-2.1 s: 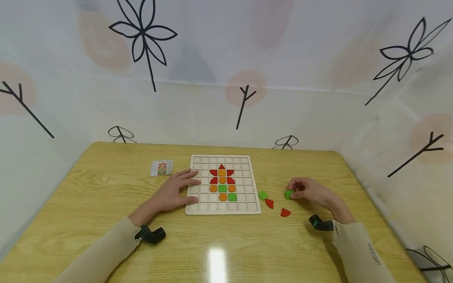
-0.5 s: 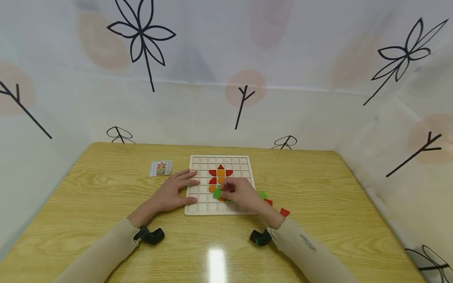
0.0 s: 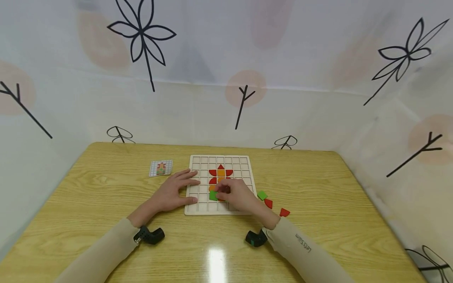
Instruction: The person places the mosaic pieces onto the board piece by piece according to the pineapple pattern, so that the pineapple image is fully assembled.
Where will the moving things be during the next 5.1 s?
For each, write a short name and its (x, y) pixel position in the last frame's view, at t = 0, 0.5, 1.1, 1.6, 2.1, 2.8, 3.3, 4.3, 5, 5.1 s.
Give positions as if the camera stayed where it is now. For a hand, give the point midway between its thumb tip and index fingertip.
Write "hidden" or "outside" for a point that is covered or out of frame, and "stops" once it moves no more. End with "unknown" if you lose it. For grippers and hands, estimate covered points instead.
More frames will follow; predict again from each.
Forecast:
green square mosaic tile: (262, 195) (262, 195) (262, 195) (262, 195) (262, 195) (264, 194) (264, 191) (224, 202) (222, 206) (222, 206)
right hand: (224, 196) (224, 196) (232, 191) (269, 187) (275, 193) (275, 195) (275, 191) (237, 202) (233, 205) (233, 206)

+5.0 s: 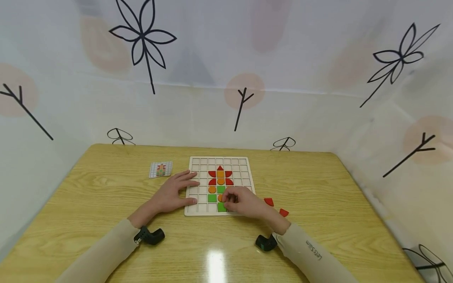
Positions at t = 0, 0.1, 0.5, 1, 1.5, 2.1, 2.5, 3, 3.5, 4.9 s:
red quarter-circle mosaic tile: (270, 201) (270, 201) (270, 201) (270, 201) (270, 201) (267, 200) (268, 195) (254, 199) (243, 197) (231, 206)
right hand: (232, 206) (232, 206) (233, 206) (250, 196) (277, 198) (276, 202) (276, 198) (263, 200) (249, 199) (241, 206)

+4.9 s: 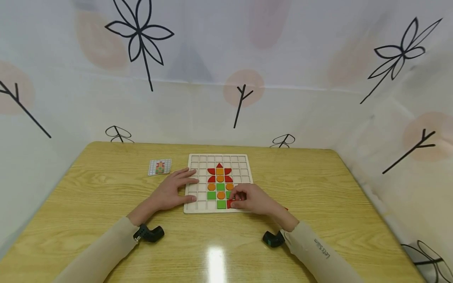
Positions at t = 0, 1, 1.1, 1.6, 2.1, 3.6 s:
right hand: (240, 203) (288, 198) (289, 201) (291, 208) (289, 205) unknown

